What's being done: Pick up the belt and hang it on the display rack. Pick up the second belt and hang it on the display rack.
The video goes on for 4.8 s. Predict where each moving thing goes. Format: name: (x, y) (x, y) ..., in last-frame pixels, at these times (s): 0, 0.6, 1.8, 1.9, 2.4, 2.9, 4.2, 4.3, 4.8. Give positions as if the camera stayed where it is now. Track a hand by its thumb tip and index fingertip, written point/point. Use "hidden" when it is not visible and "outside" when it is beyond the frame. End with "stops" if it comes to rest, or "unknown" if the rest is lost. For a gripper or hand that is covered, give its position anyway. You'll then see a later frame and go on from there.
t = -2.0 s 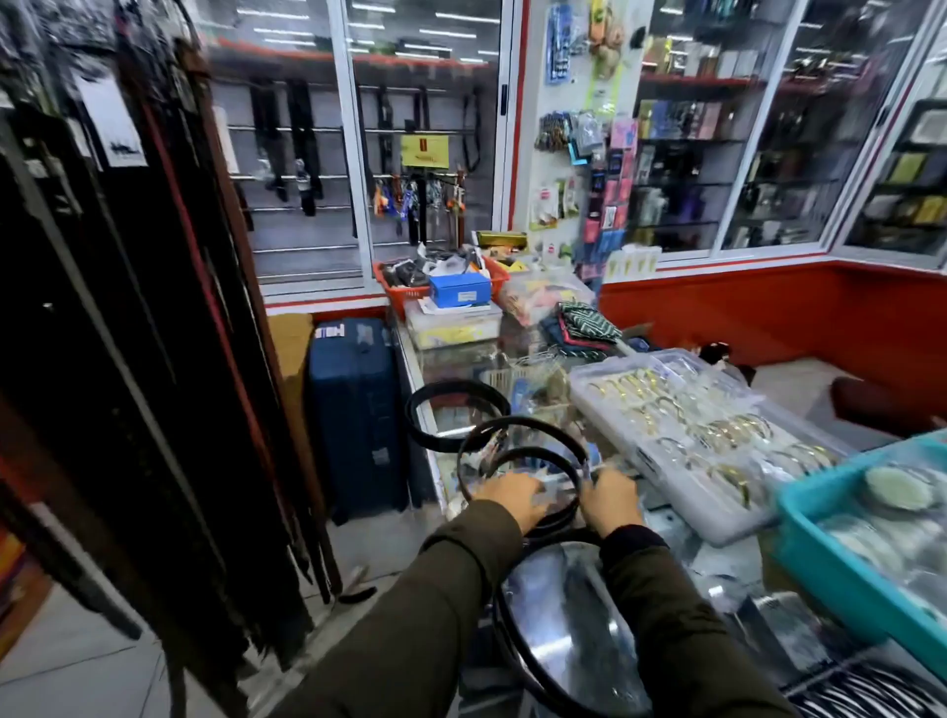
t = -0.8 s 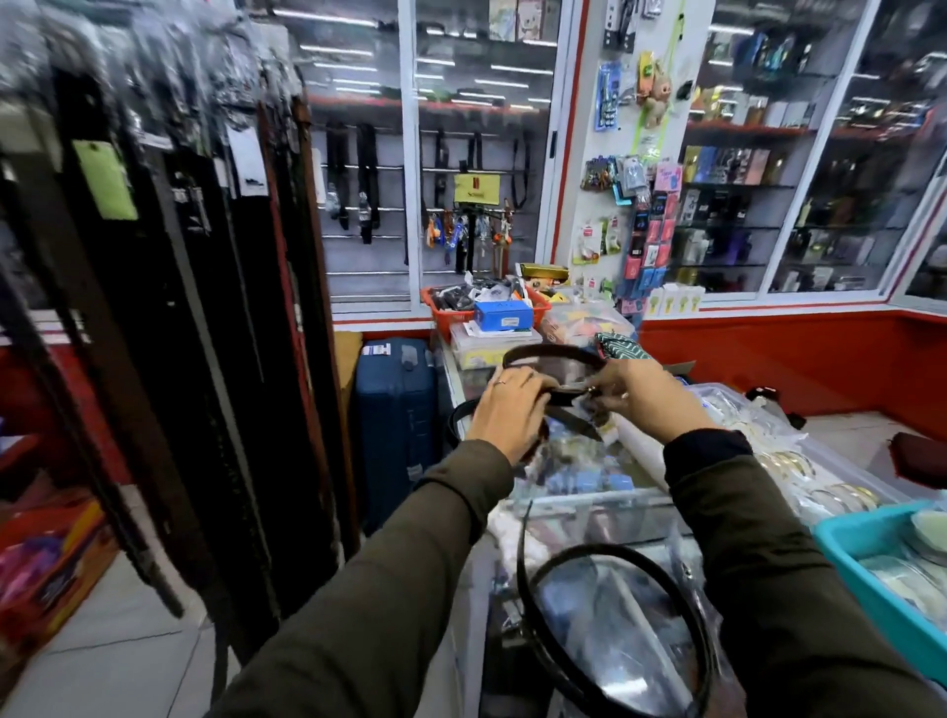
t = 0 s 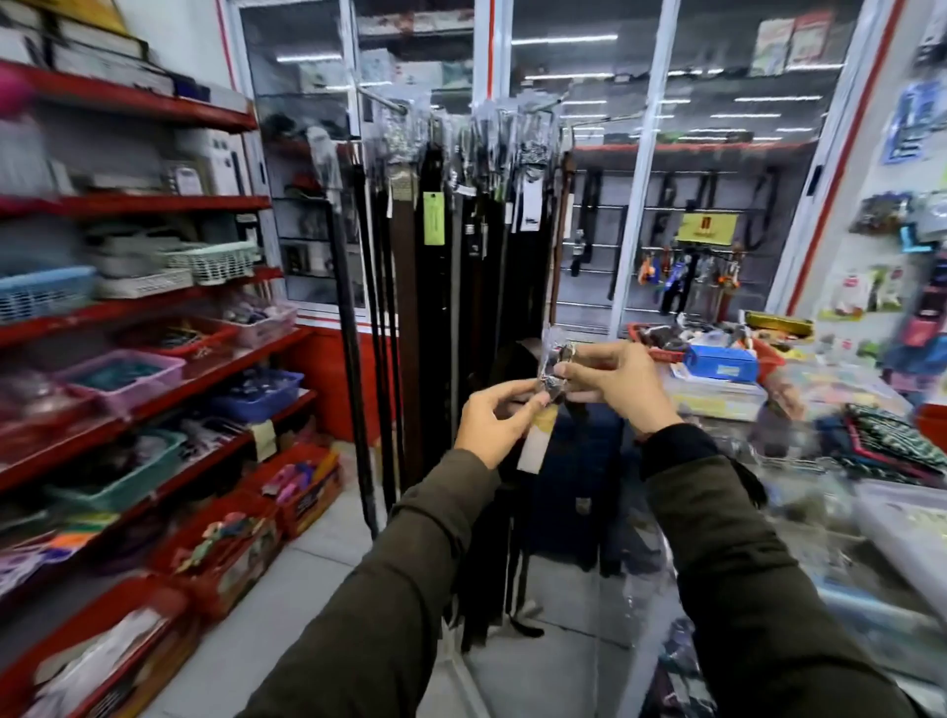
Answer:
dark brown belt with yellow tag: (527, 429) (455, 407) (389, 320) (389, 320) (402, 349) stops
black belt with yellow barcode tag: outside outside outside outside outside outside (776, 694) (757, 708) (586, 586)
left hand: (540, 399)/(537, 388) (449, 287)/(442, 276) (370, 170)/(363, 144) (376, 188)/(362, 158) (496, 389)/(488, 347) (697, 623)/(700, 572) (900, 701)/outside (861, 644)/(848, 707) (573, 499)/(577, 516)
right hand: (560, 368)/(562, 363) (466, 300)/(466, 283) (400, 183)/(396, 162) (407, 195)/(407, 174) (520, 383)/(541, 349) (783, 680)/(809, 649) outside outside/(852, 691) (601, 532)/(609, 512)

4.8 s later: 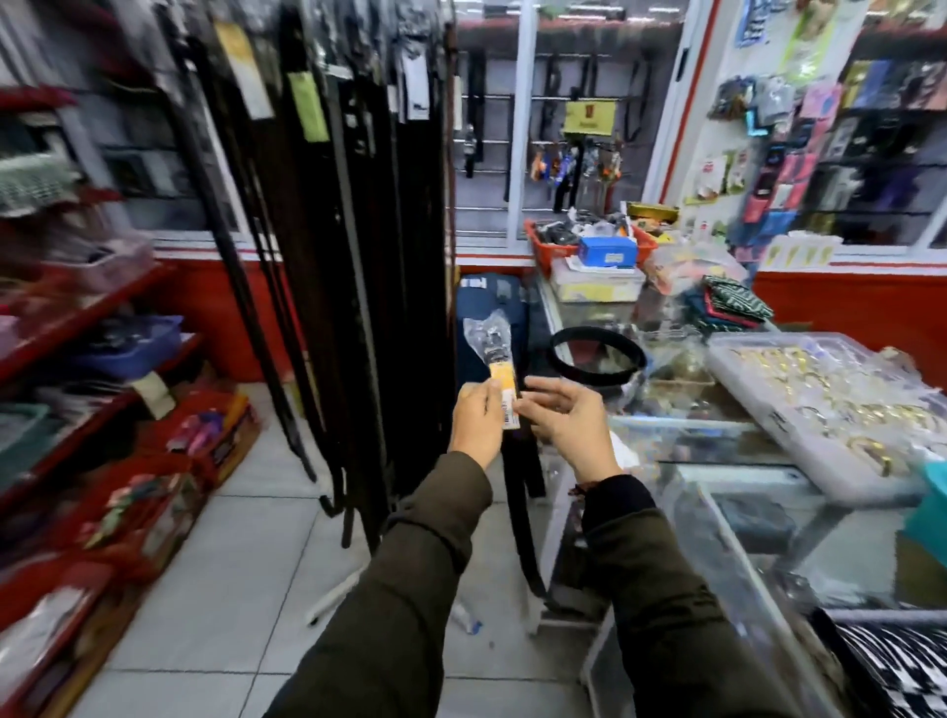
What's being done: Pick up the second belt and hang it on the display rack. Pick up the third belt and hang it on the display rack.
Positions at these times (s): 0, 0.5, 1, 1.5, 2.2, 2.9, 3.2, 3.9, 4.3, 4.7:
black belt with yellow barcode tag: (511, 452) (385, 350) (260, 238) (256, 213) (244, 200) (260, 203) (255, 167) stops
left hand: (493, 383)/(497, 397) (381, 262)/(379, 254) (205, 52)/(203, 45) (186, 18)/(185, 13) (190, 17)/(192, 16) outside/(219, 36) (254, 93)/(197, 43) (528, 317)/(523, 290) (631, 379)/(610, 370) (597, 373)/(602, 367)
right hand: (519, 404)/(523, 387) (394, 288)/(396, 266) (237, 89)/(239, 60) (222, 56)/(217, 34) outside (223, 12)/(226, 23) (306, 100)/(295, 85) (567, 330)/(588, 317) (640, 386)/(631, 365) (631, 383)/(616, 370)

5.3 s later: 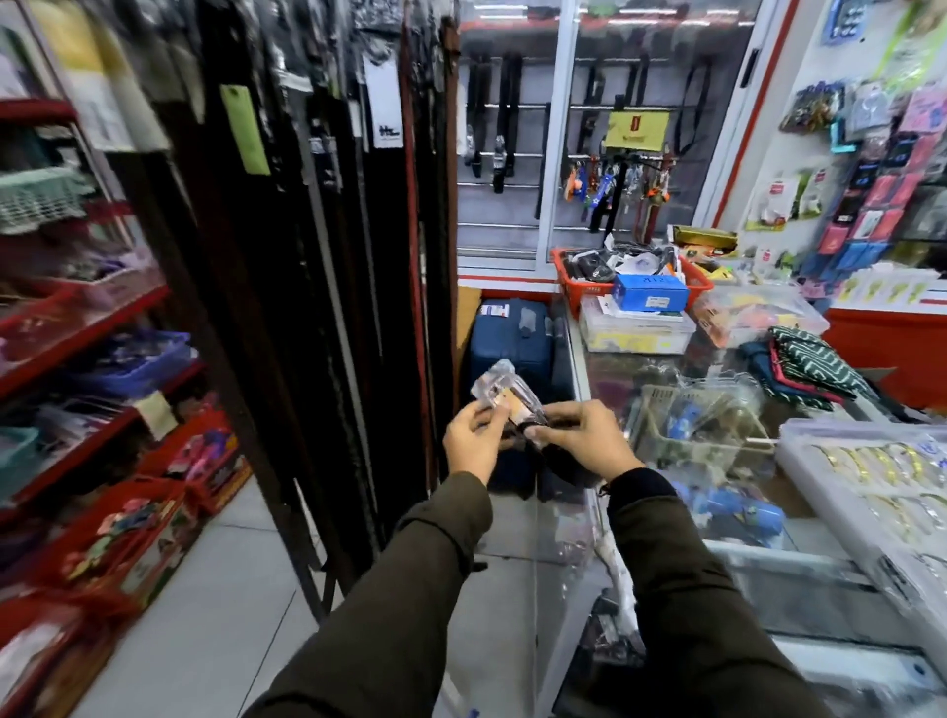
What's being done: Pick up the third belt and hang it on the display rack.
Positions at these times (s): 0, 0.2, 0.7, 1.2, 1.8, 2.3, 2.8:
wide black belt with wrapped buckle: (540, 441) (507, 452) (439, 394) (435, 256) (431, 240) (409, 234) (409, 234)
left hand: (504, 409)/(496, 404) (489, 405)/(483, 395) (417, 252)/(416, 240) outside outside (394, 27)/outside (353, 28)/outside
right hand: (527, 436)/(527, 421) (502, 420)/(508, 405) (448, 265)/(451, 243) (419, 17)/(429, 4) outside (418, 32)/outside (392, 32)/outside

